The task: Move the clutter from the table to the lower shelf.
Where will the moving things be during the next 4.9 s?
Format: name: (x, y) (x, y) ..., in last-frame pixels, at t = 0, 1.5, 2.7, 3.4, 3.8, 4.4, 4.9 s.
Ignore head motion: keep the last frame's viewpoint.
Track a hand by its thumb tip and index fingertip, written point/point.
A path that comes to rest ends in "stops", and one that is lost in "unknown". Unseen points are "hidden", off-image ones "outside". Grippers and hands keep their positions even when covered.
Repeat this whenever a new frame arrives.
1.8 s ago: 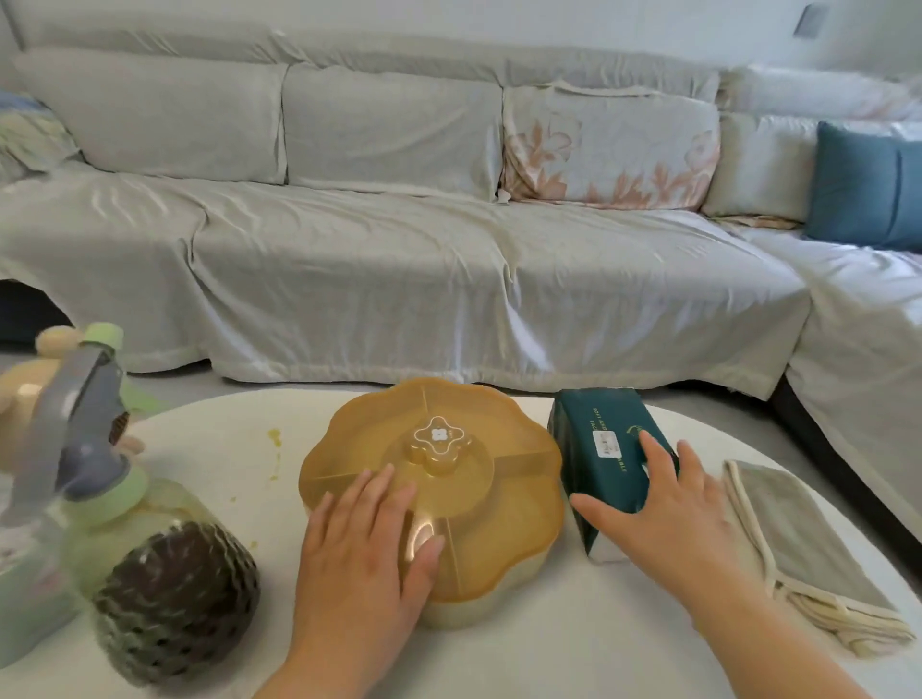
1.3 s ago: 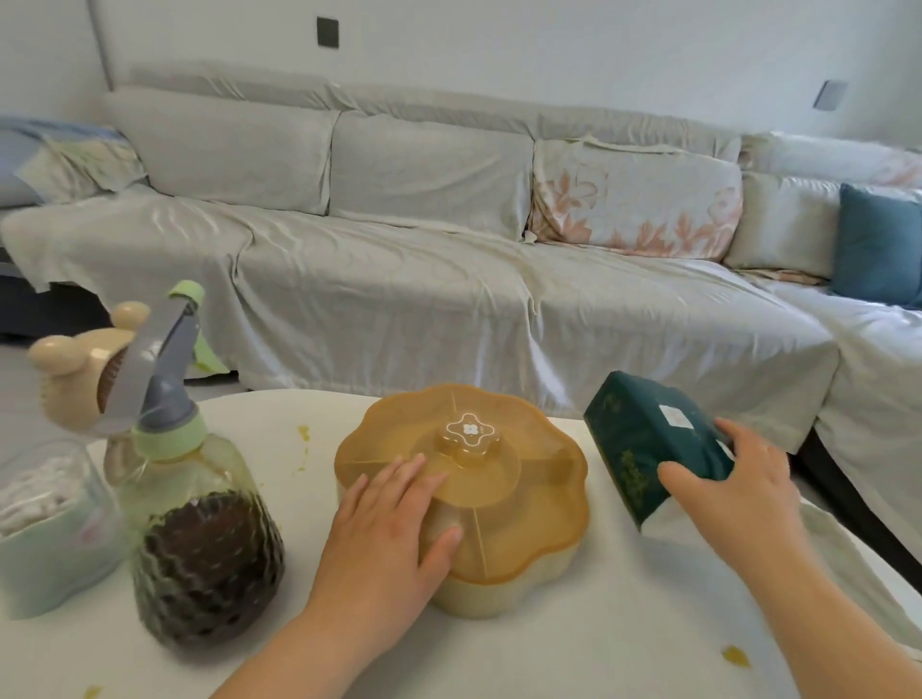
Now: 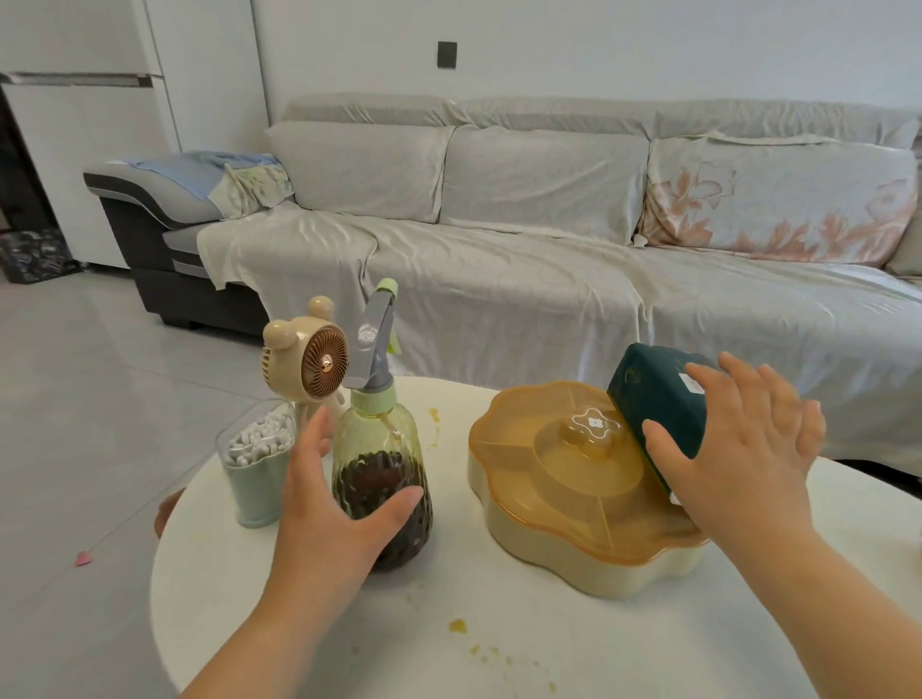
dark green tissue pack: (674, 411) (705, 422) stops
green spray bottle: (379, 461) (622, 516) (789, 563) stops
beige bear-shaped mini fan: (305, 368) (305, 368) (305, 368) (306, 360) (314, 360) (435, 347) (532, 383)
cotton swab container with clear lid: (259, 464) (259, 464) (259, 464) (276, 456) (265, 463) (302, 474) (439, 528)
left hand: (416, 483)/(330, 394) (670, 554)/(634, 441) (288, 468)/(230, 422) (300, 471)/(259, 419) (293, 470)/(246, 431) (320, 443)/(289, 406) (445, 442)/(418, 406)
right hand: (643, 418)/(682, 359) (581, 581)/(624, 464) (416, 521)/(417, 475) (283, 411)/(333, 354) (292, 405)/(330, 364) (423, 393)/(444, 352) (531, 413)/(557, 368)

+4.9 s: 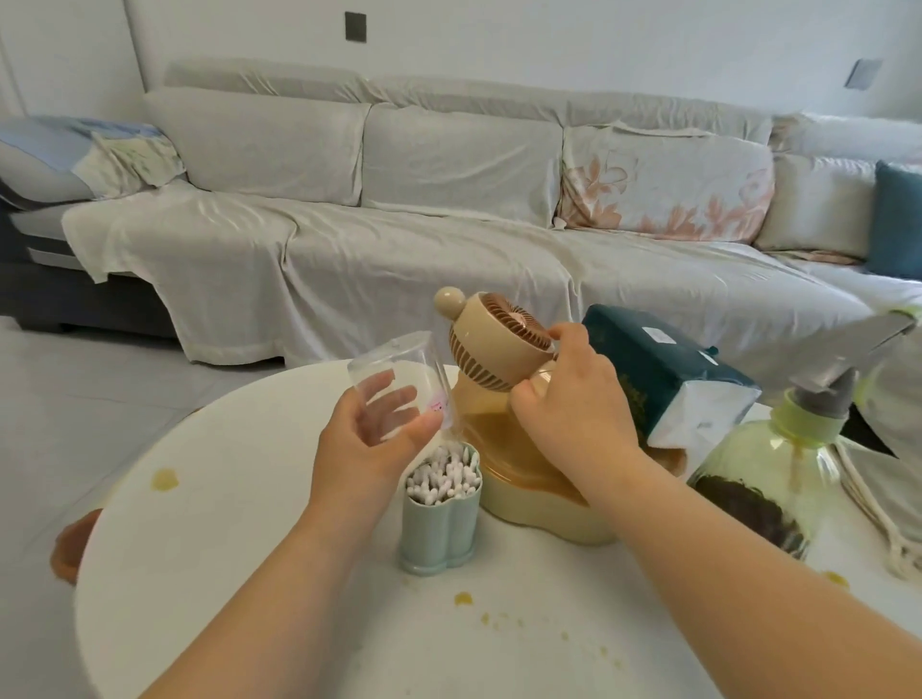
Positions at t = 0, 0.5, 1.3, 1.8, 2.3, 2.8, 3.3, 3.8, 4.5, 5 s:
amber flower-shaped snack box: (540, 473) (540, 473) (540, 473) (540, 473) (540, 473) (540, 473) (540, 473) (540, 473) (579, 477) (568, 517)
dark green tissue pack: (670, 375) (670, 375) (670, 375) (670, 375) (670, 375) (670, 375) (670, 375) (670, 375) (648, 374) (668, 402)
green spray bottle: (775, 476) (775, 476) (775, 476) (775, 476) (775, 476) (731, 490) (813, 438) (807, 425) stops
beige bear-shaped mini fan: (504, 349) (528, 343) (548, 335) (552, 341) (545, 358) (545, 358) (545, 358) (545, 358) (550, 361) (552, 374)
cotton swab container with clear lid: (438, 502) (447, 474) (449, 492) (422, 446) (470, 388) (493, 388) (491, 390) (496, 393) (498, 395) (474, 401)
left hand: (436, 410)/(403, 375) (499, 468)/(455, 395) (479, 544)/(457, 460) (477, 485)/(443, 421) (481, 378)/(483, 376) (503, 378)/(492, 374) (497, 372)/(496, 380) (495, 371)/(508, 383) (499, 370)/(514, 383) (490, 379)/(483, 380)
right hand: (515, 375)/(537, 328) (548, 364)/(566, 324) (553, 367)/(572, 309) (554, 382)/(587, 307) (604, 426)/(624, 356) (680, 509)/(799, 428) (786, 430)/(885, 393) (757, 400)/(784, 359) (689, 361)/(666, 378) (707, 395)/(671, 400)

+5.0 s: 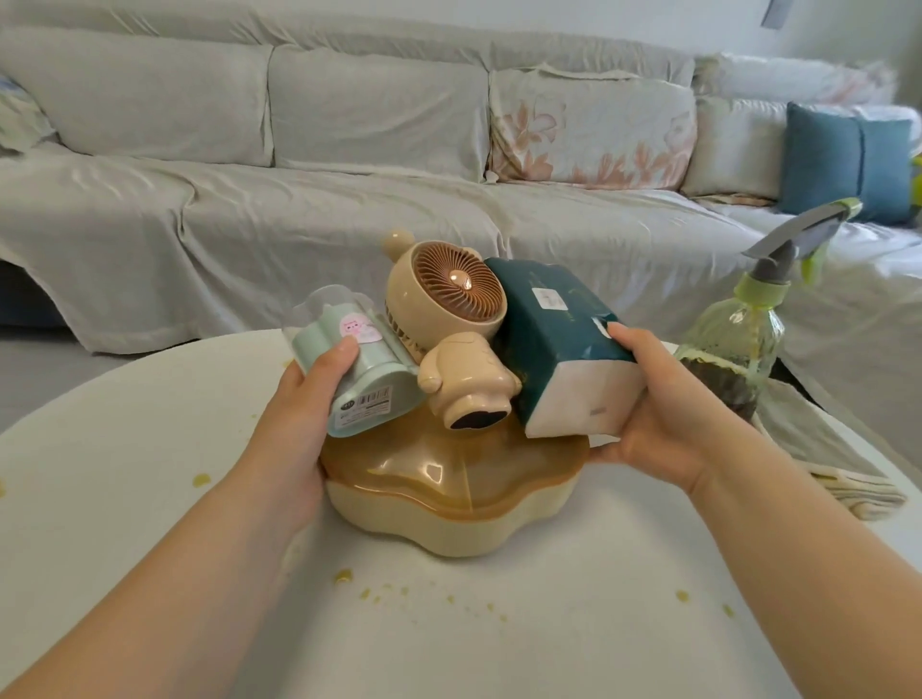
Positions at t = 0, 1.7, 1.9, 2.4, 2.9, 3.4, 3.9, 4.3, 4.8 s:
amber flower-shaped snack box: (454, 476) hidden outside outside outside outside outside stops
dark green tissue pack: (565, 346) hidden outside outside (504, 693) (488, 660) (488, 662) (485, 681) (485, 681)
beige bear-shaped mini fan: (452, 329) hidden outside (447, 657) (429, 621) (424, 610) (412, 610) (405, 625) (380, 624)
cotton swab container with clear lid: (350, 363) hidden outside outside outside outside outside outside outside

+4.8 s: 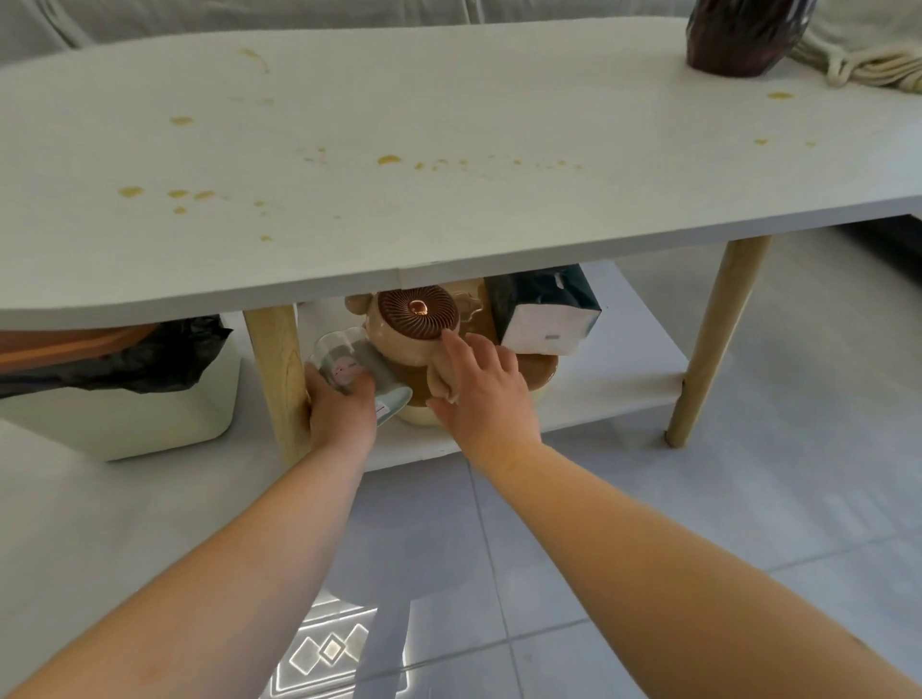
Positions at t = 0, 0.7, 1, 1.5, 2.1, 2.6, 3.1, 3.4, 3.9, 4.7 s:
green spray bottle: (746, 36) (746, 36) (746, 36) (746, 36) (746, 36) (746, 36) outside outside outside (746, 460)
beige bear-shaped mini fan: (421, 331) (372, 339) (357, 347) (348, 348) (364, 340) stops
cotton swab container with clear lid: (360, 375) (348, 391) (345, 400) stops
left hand: (357, 363)/(307, 355) (365, 370)/(319, 361) (369, 381)/(317, 354) (364, 419)/(340, 364) (481, 425)/(495, 398) (735, 17)/outside (641, 97)/(642, 138) (640, 107)/(628, 141) (706, 140)/(658, 216) (653, 323)/(631, 280)
right hand: (425, 390)/(443, 319) (387, 389)/(405, 320) (388, 397)/(403, 323) (367, 404)/(378, 341) (472, 388)/(465, 329) outside outside outside outside (756, 367)/(743, 362)

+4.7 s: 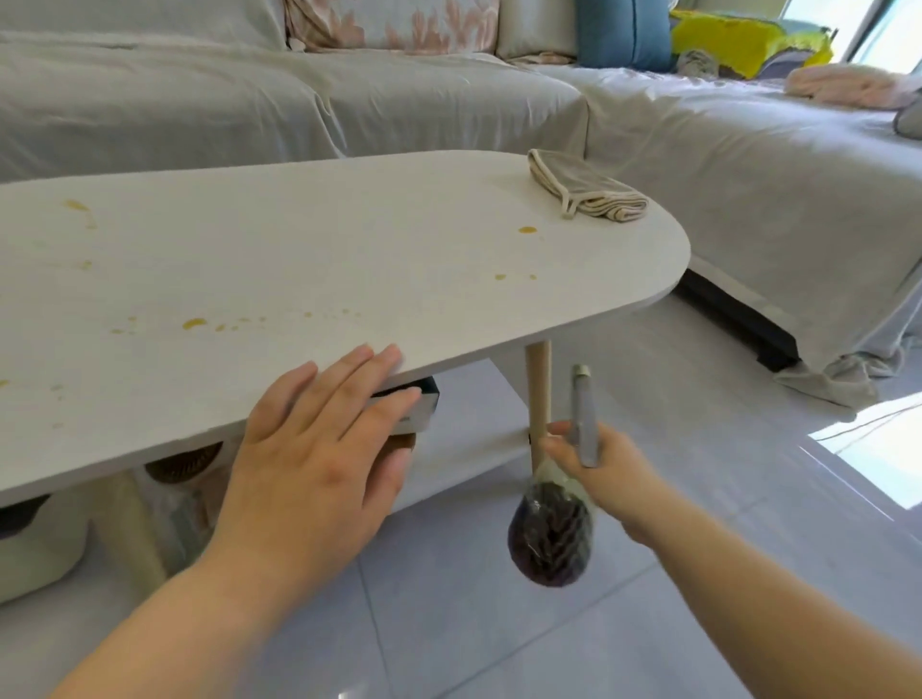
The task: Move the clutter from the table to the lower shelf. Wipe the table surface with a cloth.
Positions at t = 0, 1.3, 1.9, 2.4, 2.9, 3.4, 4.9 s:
green spray bottle: (556, 504) (475, 403) (482, 409) (482, 409) hidden hidden hidden
folded gray cloth: (585, 186) (585, 186) (585, 186) (574, 163) (557, 156) (474, 142) (593, 177)
left hand: (402, 441)/(403, 399) (399, 436)/(405, 370) (406, 389)/(417, 355) (373, 237)/(366, 214) (383, 218)/(364, 191) (380, 209)/(367, 187) (385, 213)/(367, 197)
right hand: (533, 436)/(533, 429) (458, 408)/(499, 366) (558, 387)/(542, 374) (568, 197)/(559, 186) (547, 180)/(541, 155) (486, 162)/(470, 143) (602, 194)/(583, 180)

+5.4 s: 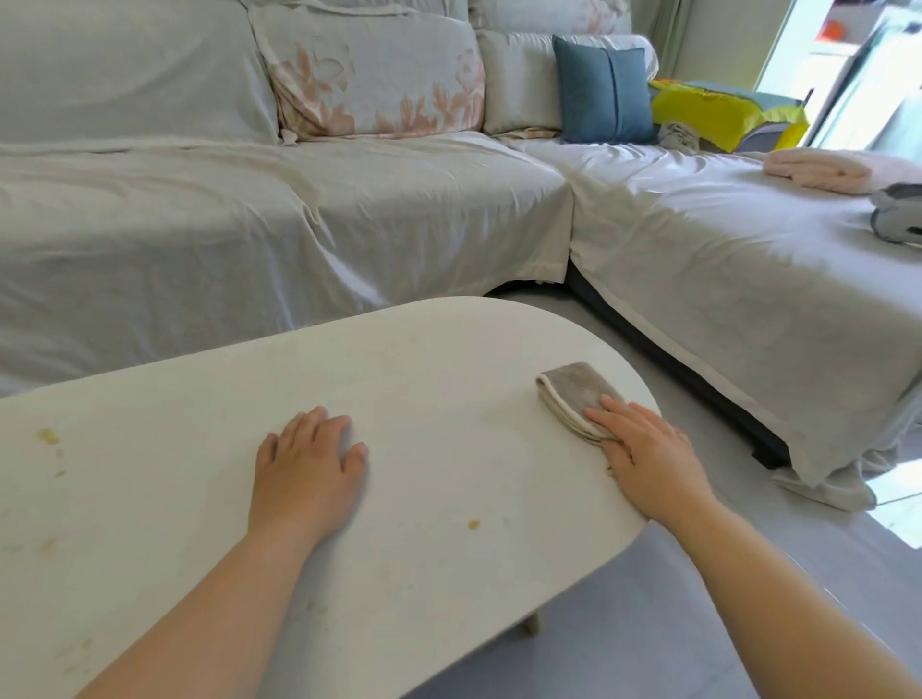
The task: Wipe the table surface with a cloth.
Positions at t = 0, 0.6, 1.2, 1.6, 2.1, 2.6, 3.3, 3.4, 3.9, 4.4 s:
folded gray cloth: (583, 401) (572, 405) (605, 361) (448, 378) (456, 357) (307, 343) (407, 395) (417, 412) (422, 472) (324, 563)
left hand: (354, 434)/(342, 405) (354, 436)/(343, 410) (353, 437)/(344, 410) (352, 432)/(342, 402) (205, 443)/(201, 414) (207, 439)/(205, 403) (204, 445)/(203, 421) (201, 446)/(202, 423) (203, 449)/(202, 426) (191, 444)/(196, 421)
right hand: (598, 429)/(574, 398) (589, 431)/(571, 399) (617, 387)/(600, 362) (459, 407)/(436, 376) (464, 389)/(453, 360) (334, 362)/(317, 341) (427, 425)/(408, 393) (437, 444)/(416, 409) (452, 517)/(420, 470) (365, 681)/(334, 626)

